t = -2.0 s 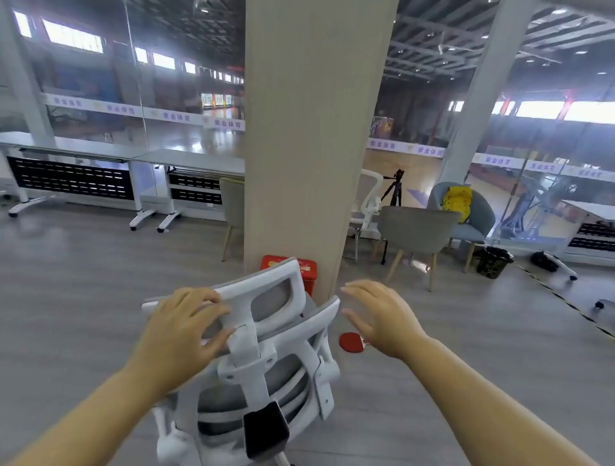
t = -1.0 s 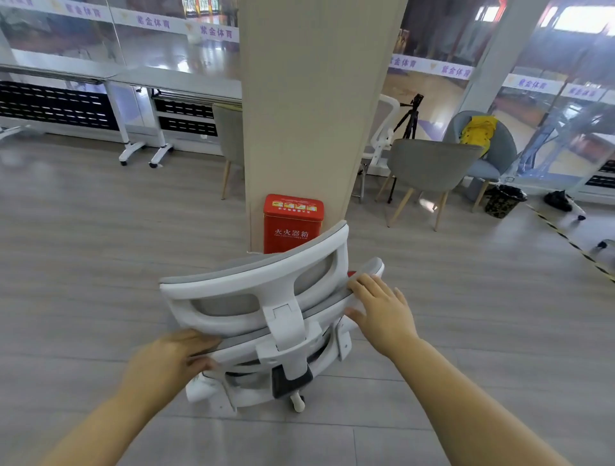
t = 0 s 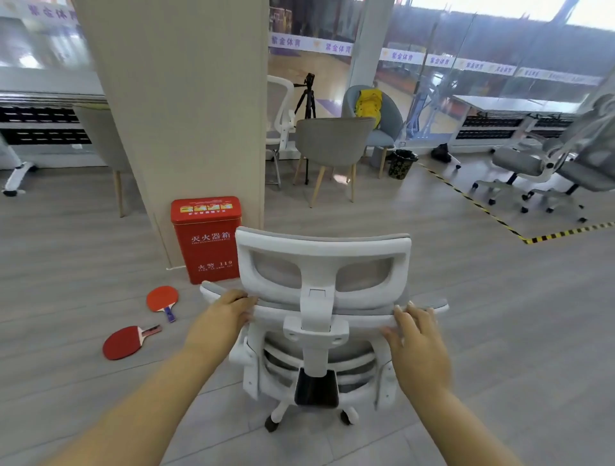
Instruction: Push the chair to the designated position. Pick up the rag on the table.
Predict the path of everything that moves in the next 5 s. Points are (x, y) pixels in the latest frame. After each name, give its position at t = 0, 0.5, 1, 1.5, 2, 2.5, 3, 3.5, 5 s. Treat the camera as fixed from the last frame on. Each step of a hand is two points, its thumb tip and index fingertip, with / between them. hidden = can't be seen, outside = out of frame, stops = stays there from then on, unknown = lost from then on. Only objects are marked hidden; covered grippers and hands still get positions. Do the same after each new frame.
white office chair with gray mesh and headrest: (316, 336) (360, 298) (381, 266) (392, 245) (403, 243) stops
left hand: (247, 317)/(253, 301) (323, 260)/(328, 238) (360, 236)/(359, 216) (429, 232)/(425, 229) (597, 323)/(588, 317) outside outside unknown
right hand: (383, 334)/(392, 316) (429, 282)/(436, 272) (449, 238)/(454, 227) (494, 260)/(496, 261) outside outside unknown

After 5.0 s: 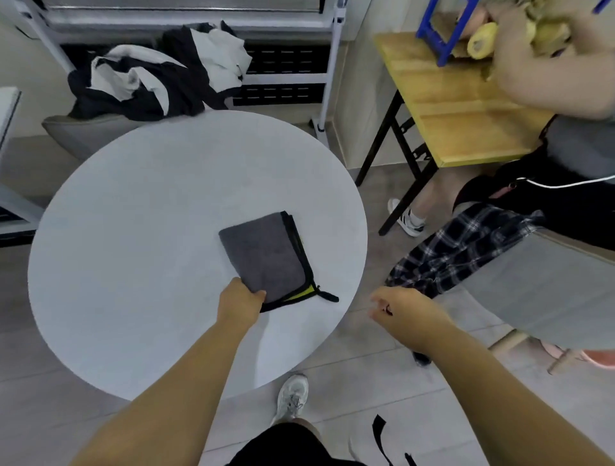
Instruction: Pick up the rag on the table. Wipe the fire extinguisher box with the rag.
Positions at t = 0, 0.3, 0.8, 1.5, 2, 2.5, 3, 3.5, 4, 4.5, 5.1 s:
dark gray rag: (268, 259) (281, 282) outside outside outside hidden hidden hidden hidden hidden hidden
left hand: (262, 291)/(253, 291) (274, 291)/(272, 288) outside outside outside unknown
right hand: (369, 305)/(372, 301) (387, 334)/(390, 325) outside outside unknown

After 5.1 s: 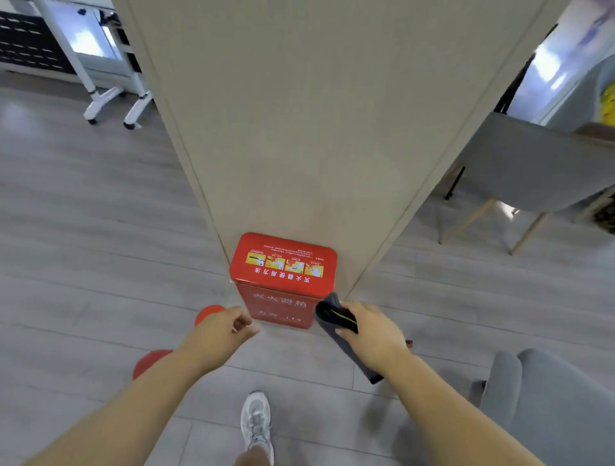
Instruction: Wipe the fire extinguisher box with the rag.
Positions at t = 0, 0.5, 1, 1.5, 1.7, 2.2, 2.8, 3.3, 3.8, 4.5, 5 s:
dark gray rag: (342, 331) (319, 286) (320, 250) (317, 275) (317, 290) (308, 251) (300, 279) (291, 245) (285, 276) (271, 241) (267, 275)
left hand: (258, 326)/(249, 329) (261, 290)/(258, 285) (269, 277)/(269, 262) (267, 282)/(267, 267) (267, 281)/(268, 266) (267, 280)/(268, 264) (253, 277)/(246, 255) (254, 277)/(246, 256) (246, 276)/(246, 255) (242, 278)/(239, 258) (236, 277)/(236, 258)
right hand: (338, 322)/(337, 302) (325, 287)/(321, 275) (328, 262)/(322, 244) (316, 291)/(312, 271) (318, 313)/(312, 291) (306, 257)/(302, 239) (288, 292)/(290, 277) (278, 252)/(282, 235) (272, 287)/(274, 274) (261, 248)/(262, 233) (256, 286)/(257, 273)

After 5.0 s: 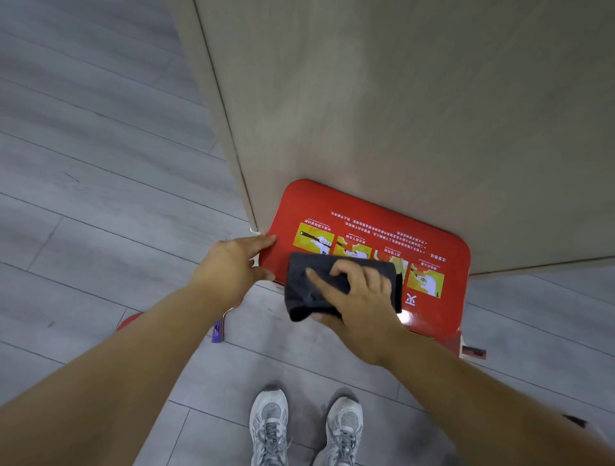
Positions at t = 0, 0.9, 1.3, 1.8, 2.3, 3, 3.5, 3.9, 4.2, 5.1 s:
dark gray rag: (338, 283) (314, 217) (320, 293) (387, 303) (353, 354) (314, 317) (307, 314) (298, 307) (265, 293) (418, 343)
left hand: (273, 275)/(274, 233) (263, 279)/(264, 244) (234, 269)/(258, 245) (269, 278)/(283, 250) (269, 291)/(280, 255) (276, 284)/(257, 266) (277, 287)/(259, 272) (257, 280)/(264, 274) (239, 279)/(266, 283) (289, 285)/(279, 271)
right hand: (314, 308)/(313, 272) (286, 231)/(289, 195) (302, 327)/(294, 289) (362, 330)/(365, 288) (364, 370)/(358, 341) (324, 321)/(311, 305) (322, 324)/(314, 309) (308, 316)/(305, 309) (274, 297)/(266, 291) (409, 357)/(425, 340)

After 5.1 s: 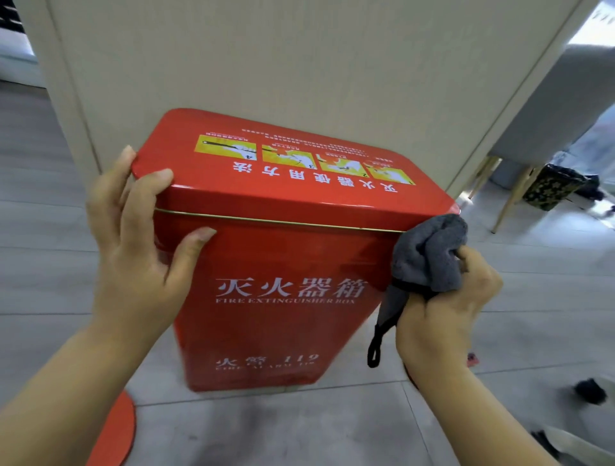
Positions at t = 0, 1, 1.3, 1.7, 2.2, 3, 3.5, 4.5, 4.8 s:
dark gray rag: (426, 261) (215, 290) (230, 308) (324, 297) (373, 294) (213, 343) (331, 323) (205, 359) (212, 366)
left hand: (205, 224)/(177, 172) (160, 235)/(138, 172) (158, 239)/(145, 210) (167, 255)/(147, 209) (189, 277)/(168, 238) (173, 272)/(166, 245) (188, 295)/(174, 274) (187, 297)/(173, 284) (187, 306)/(172, 291)
right hand: (429, 282)/(429, 257) (200, 304)/(182, 266) (227, 320)/(192, 292) (334, 320)/(323, 281) (343, 306)/(372, 285) (209, 359)/(180, 333) (336, 351)/(340, 315) (201, 372)/(182, 349) (208, 383)/(186, 363)

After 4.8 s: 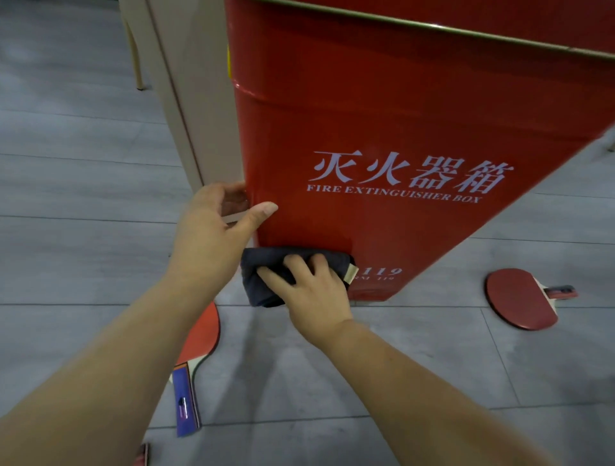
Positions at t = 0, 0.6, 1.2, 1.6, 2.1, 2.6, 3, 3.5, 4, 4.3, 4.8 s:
dark gray rag: (293, 271) (418, 266) (323, 270) (281, 289) (365, 287) (378, 287) (289, 294) (305, 309) (387, 310) (389, 322) (473, 386)
left hand: (270, 198)/(251, 183) (277, 227)/(257, 215) (278, 228)/(255, 222) (276, 235)/(257, 220) (278, 244)/(261, 236) (278, 245)/(261, 238) (276, 246)/(258, 242) (275, 248)/(259, 238) (276, 247)/(260, 236) (282, 258)/(255, 246) (353, 350)/(340, 348)
right hand: (291, 286)/(267, 265) (417, 289)/(427, 256) (318, 298)/(330, 261) (272, 304)/(262, 279) (358, 296)/(365, 279) (364, 294)/(368, 293) (288, 314)/(293, 282) (299, 327)/(291, 319) (381, 321)/(364, 299) (409, 332)/(391, 298) (509, 416)/(480, 373)

